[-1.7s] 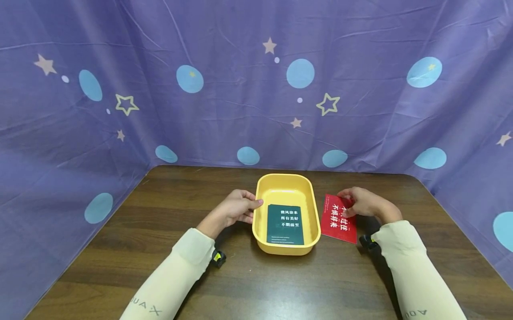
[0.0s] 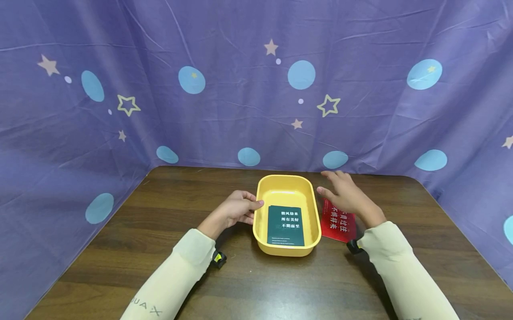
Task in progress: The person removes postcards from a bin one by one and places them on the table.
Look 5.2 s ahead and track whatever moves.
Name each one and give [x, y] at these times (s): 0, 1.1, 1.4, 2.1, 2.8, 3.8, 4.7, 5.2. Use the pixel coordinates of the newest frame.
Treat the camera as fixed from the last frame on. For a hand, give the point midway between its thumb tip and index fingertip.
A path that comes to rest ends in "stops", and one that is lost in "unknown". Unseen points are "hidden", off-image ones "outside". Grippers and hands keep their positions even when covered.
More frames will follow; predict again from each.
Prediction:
green postcard with three lines of white text: [285, 226] [285, 226] [285, 226] [285, 226] [285, 222] [287, 216] [323, 182] [344, 183]
right hand: [315, 181] [281, 205] [279, 216] [280, 224] [279, 215] [287, 193] [335, 160] [356, 162]

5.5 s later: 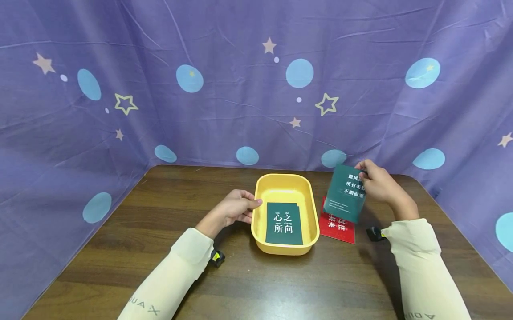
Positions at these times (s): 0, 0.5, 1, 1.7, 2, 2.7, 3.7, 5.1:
green postcard with three lines of white text: [346, 194] [344, 205] [339, 211] [334, 216] stops
right hand: [353, 172] [346, 183] [337, 198] [332, 205] [332, 206] [329, 198] [285, 192] [276, 219]

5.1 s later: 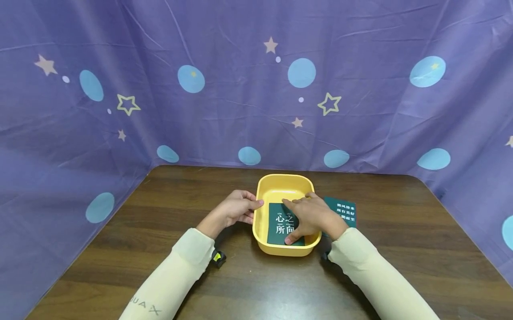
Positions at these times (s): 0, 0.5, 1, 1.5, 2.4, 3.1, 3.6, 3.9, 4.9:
green postcard with four large white characters: [285, 224] [285, 224] [285, 224] [284, 222] [285, 220] [292, 214] [304, 199] [315, 186] [340, 184]
right hand: [278, 220] [277, 221] [278, 221] [277, 215] [277, 207] [290, 187] [307, 173] [326, 161] [352, 162]

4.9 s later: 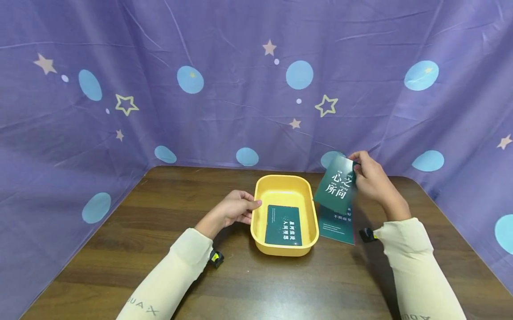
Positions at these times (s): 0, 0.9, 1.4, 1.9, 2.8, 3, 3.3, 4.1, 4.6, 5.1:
green postcard with four large white characters: [337, 184] [343, 197] [339, 209] [337, 216] stops
right hand: [349, 162] [348, 176] [331, 189] [327, 204] [327, 207] [324, 202] [316, 185] [283, 189] [275, 206] [275, 218]

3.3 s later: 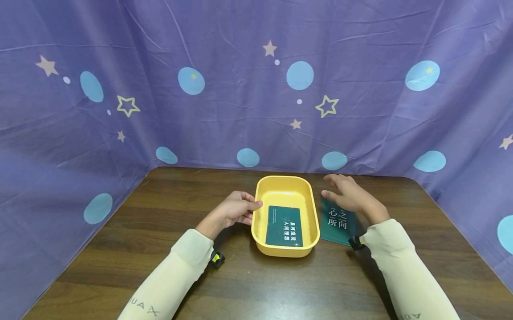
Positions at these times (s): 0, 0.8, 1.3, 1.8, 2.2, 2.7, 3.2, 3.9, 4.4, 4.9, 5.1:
green postcard with two lines of white text: [284, 227] [284, 227] [284, 227] [284, 226] [284, 225] [284, 224] [283, 223] [285, 218] [293, 206] [311, 183] [318, 178]
right hand: [317, 186] [283, 189] [275, 206] [275, 219] [275, 219] [276, 218] [276, 216] [281, 197] [293, 181] [321, 159] [329, 155]

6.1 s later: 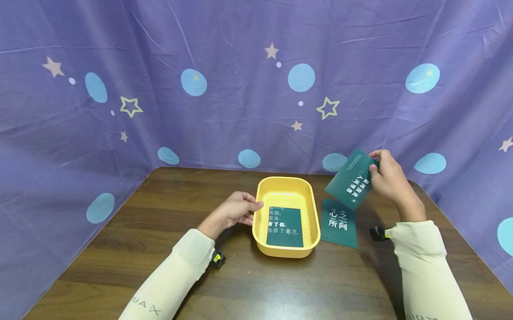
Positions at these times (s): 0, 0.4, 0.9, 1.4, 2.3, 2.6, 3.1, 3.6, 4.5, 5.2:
green postcard with two lines of white text: [353, 179] [349, 192] [342, 209] [338, 215] [338, 221] [338, 222] [339, 215] stops
right hand: [366, 158] [359, 170] [342, 184] [333, 200] [331, 209] [330, 210] [327, 197] [312, 182] [280, 202] [276, 214]

